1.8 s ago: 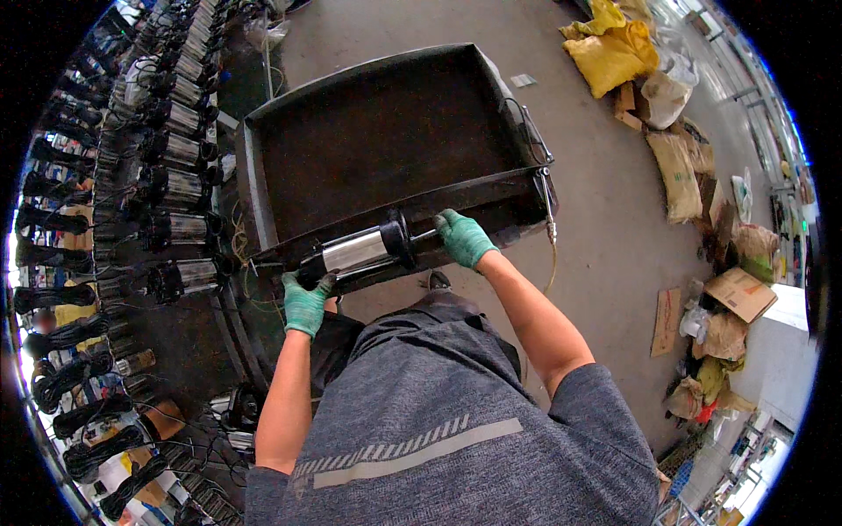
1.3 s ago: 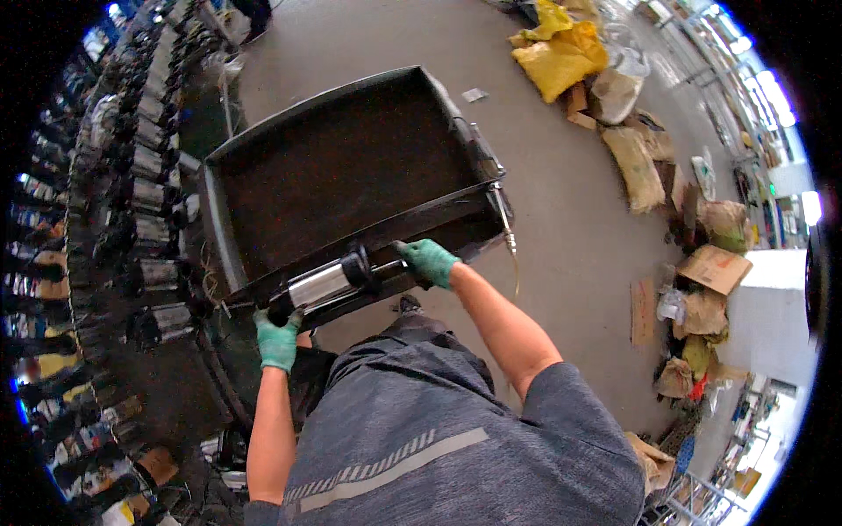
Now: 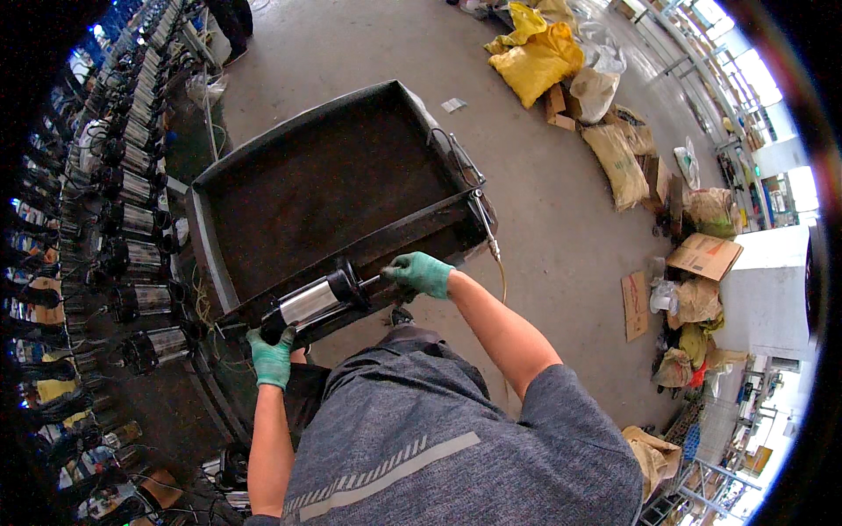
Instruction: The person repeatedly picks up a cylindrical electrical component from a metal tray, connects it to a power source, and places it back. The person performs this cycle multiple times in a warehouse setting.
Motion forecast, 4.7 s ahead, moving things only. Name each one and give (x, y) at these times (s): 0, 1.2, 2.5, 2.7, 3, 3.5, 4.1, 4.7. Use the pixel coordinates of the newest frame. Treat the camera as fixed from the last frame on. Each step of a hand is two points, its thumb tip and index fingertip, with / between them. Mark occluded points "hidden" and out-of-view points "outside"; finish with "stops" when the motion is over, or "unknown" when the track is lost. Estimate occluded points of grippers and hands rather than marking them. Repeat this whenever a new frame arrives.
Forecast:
metal air inflator nozzle with hose: (485, 226) (485, 226) (485, 226) (487, 223) (487, 227) (436, 288) (424, 291) (460, 275)
right hand: (382, 267)/(389, 280) (377, 269)/(391, 278) (425, 241)/(429, 233) (481, 237)/(498, 231) (465, 197)/(486, 188) (416, 252)/(411, 260) (405, 253)/(401, 264) (443, 252)/(441, 243)

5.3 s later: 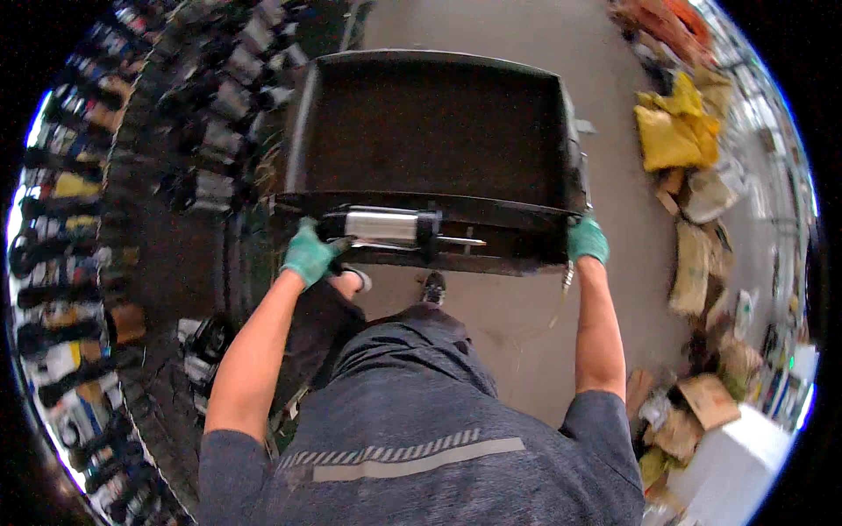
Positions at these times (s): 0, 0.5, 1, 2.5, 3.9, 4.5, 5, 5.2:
left hand: (345, 243)/(320, 224) (304, 211)/(297, 213) (283, 197)/(282, 200) (309, 228)/(310, 226) (307, 232)/(313, 212) (314, 237)/(317, 226) (301, 225)/(314, 216) (310, 233)/(317, 221)
right hand: (572, 217)/(580, 219) (417, 197)/(427, 192) (422, 201)/(433, 203) stops

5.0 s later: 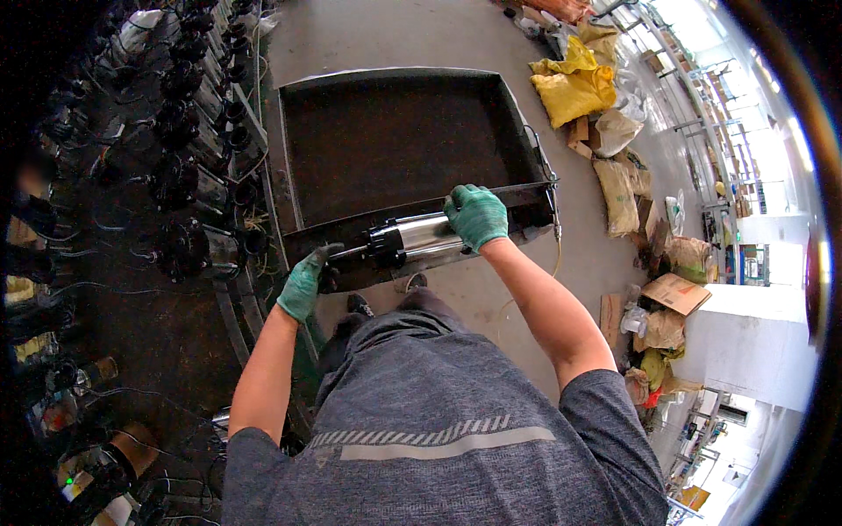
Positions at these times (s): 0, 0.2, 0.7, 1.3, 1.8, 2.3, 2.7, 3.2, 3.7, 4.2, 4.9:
left hand: (331, 257)/(337, 245) (334, 265)/(333, 251) (334, 264)/(334, 243) (334, 265)/(333, 253) (333, 258)/(337, 246) (328, 273)/(326, 248) (330, 261)/(320, 255) (327, 257)/(314, 248) (326, 261)/(323, 250) (323, 269)/(315, 258) (324, 265)/(320, 249)

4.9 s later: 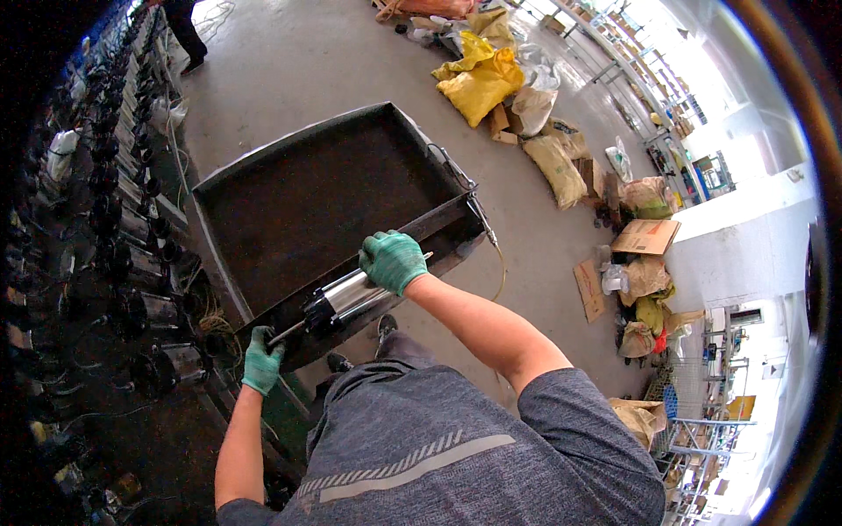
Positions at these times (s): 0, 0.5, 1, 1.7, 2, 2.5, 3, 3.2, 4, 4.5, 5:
steel cylindrical pump motor with black ends: (350, 293) (349, 295) (330, 302) (353, 293) (353, 293) (355, 295) (361, 292) (359, 293) (350, 291) (357, 286) (357, 286)
metal air inflator nozzle with hose: (484, 220) (484, 220) (484, 220) (371, 251) (347, 343) (284, 391) (278, 386) (278, 386) (295, 344) (491, 219) (477, 220)
left hand: (281, 345)/(273, 332) (277, 342)/(277, 333) (263, 366)/(241, 346) (359, 291)/(336, 274) (284, 322)/(296, 315) (242, 346)/(252, 355) (255, 339)/(266, 348) (258, 339)/(269, 348) (238, 324)/(245, 320) (429, 272)/(429, 265) (255, 387)/(245, 383)
right hand: (363, 252)/(373, 252) (362, 254)/(371, 254) (435, 218)/(437, 206) (400, 301)/(391, 289) (377, 345)/(356, 332) (366, 264)/(363, 258) (375, 258)/(373, 255) (373, 257)/(370, 253) (375, 280)/(365, 265) (497, 247)/(496, 244) (481, 238)/(483, 235)

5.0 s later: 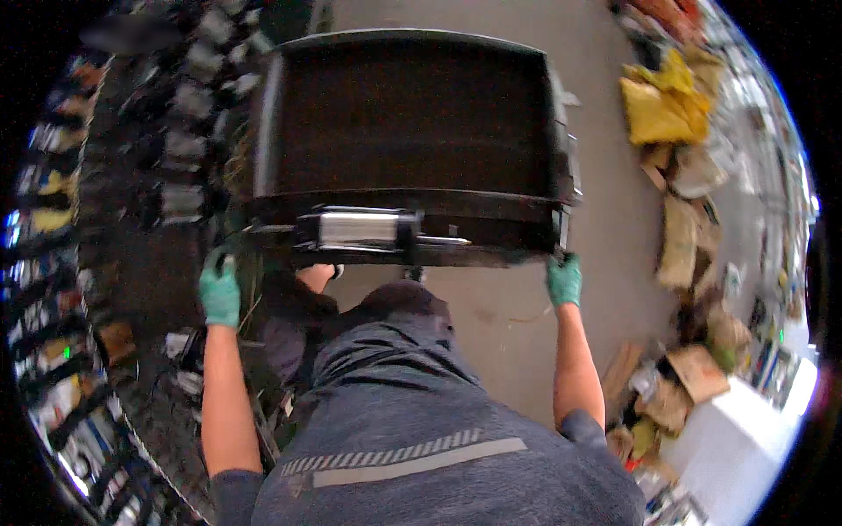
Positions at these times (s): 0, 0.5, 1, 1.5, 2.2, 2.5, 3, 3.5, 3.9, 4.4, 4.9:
steel cylindrical pump motor with black ends: (357, 229) (360, 228) (393, 160) (401, 144) (377, 143) (376, 150) stops
left hand: (229, 257)/(226, 247) (249, 240)/(244, 229) (227, 255)/(222, 243) (272, 170)/(280, 160) (271, 162)/(265, 158) (269, 162)/(262, 163) (262, 162)/(255, 167) stops
right hand: (552, 258)/(557, 257) (408, 233)/(409, 215) (497, 158)/(496, 154) (442, 138)/(449, 125) (409, 141)/(417, 127) (475, 161)/(481, 162) (488, 161)/(498, 172) stops

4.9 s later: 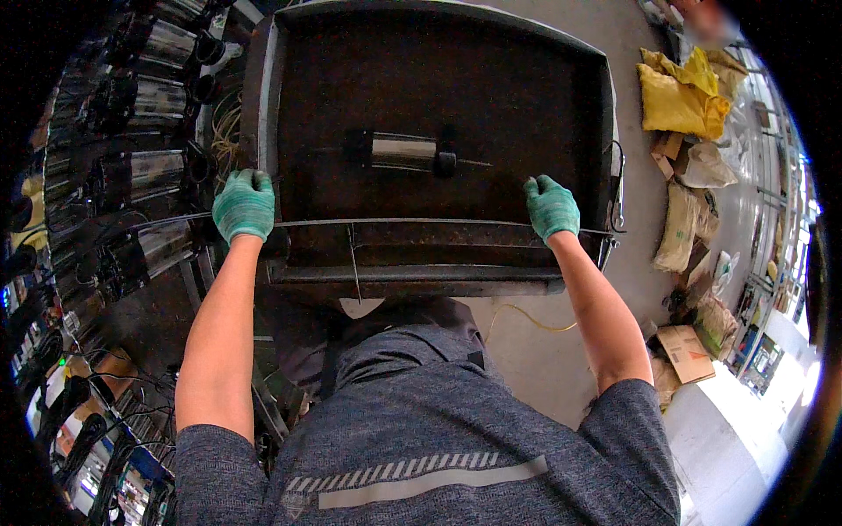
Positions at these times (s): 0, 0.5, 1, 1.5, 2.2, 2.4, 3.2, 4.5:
left hand: (259, 173)/(253, 179) (259, 173)/(251, 178) (259, 173)/(252, 178) (259, 173)/(251, 177) (257, 173)/(250, 180) (255, 172)/(248, 176) (255, 172)/(245, 175) (334, 166)/(332, 148)

